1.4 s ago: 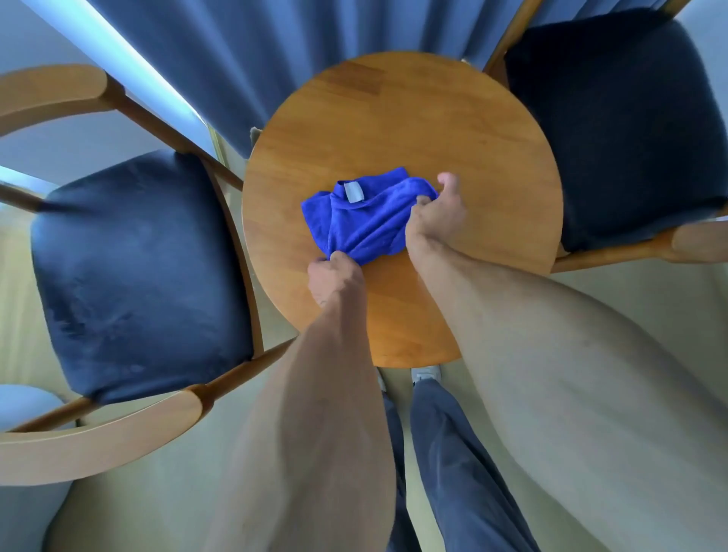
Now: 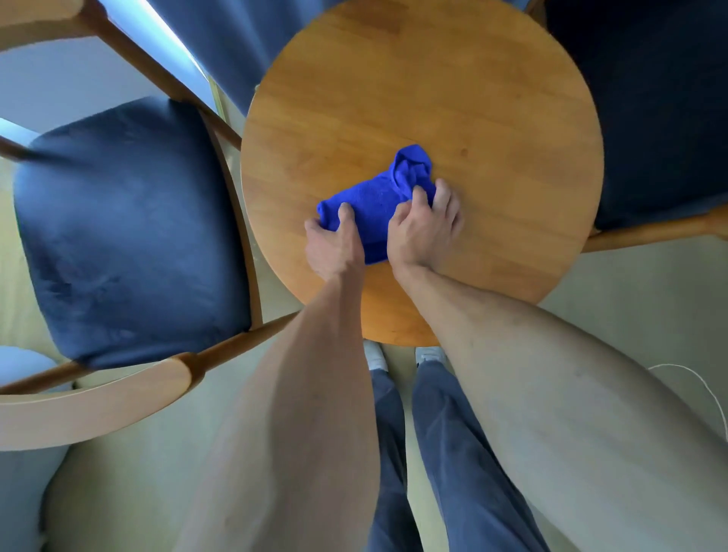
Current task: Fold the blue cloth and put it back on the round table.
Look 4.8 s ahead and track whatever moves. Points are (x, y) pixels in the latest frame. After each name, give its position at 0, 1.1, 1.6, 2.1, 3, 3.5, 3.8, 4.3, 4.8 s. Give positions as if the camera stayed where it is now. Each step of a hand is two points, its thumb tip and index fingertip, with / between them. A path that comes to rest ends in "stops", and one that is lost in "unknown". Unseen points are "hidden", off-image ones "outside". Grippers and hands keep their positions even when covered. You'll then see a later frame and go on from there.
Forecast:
blue cloth: (378, 208) (401, 192) (430, 223) (436, 215) (420, 230) (417, 130) (424, 196) (429, 198) (421, 197)
left hand: (342, 206)/(335, 227) (358, 173)/(368, 153) (367, 267)/(361, 270) (403, 210)/(405, 231) (407, 268)/(366, 271) (398, 163)/(400, 123) (432, 235)/(431, 218) (387, 212)/(381, 221) (397, 236)/(383, 241)
right hand: (415, 205)/(419, 198) (433, 156)/(433, 137) (496, 233)/(497, 233) (453, 231)/(456, 226) (445, 248)/(458, 256) (472, 187)/(452, 192) (468, 186)/(461, 210) (457, 210)/(468, 188) (462, 225)/(476, 180)

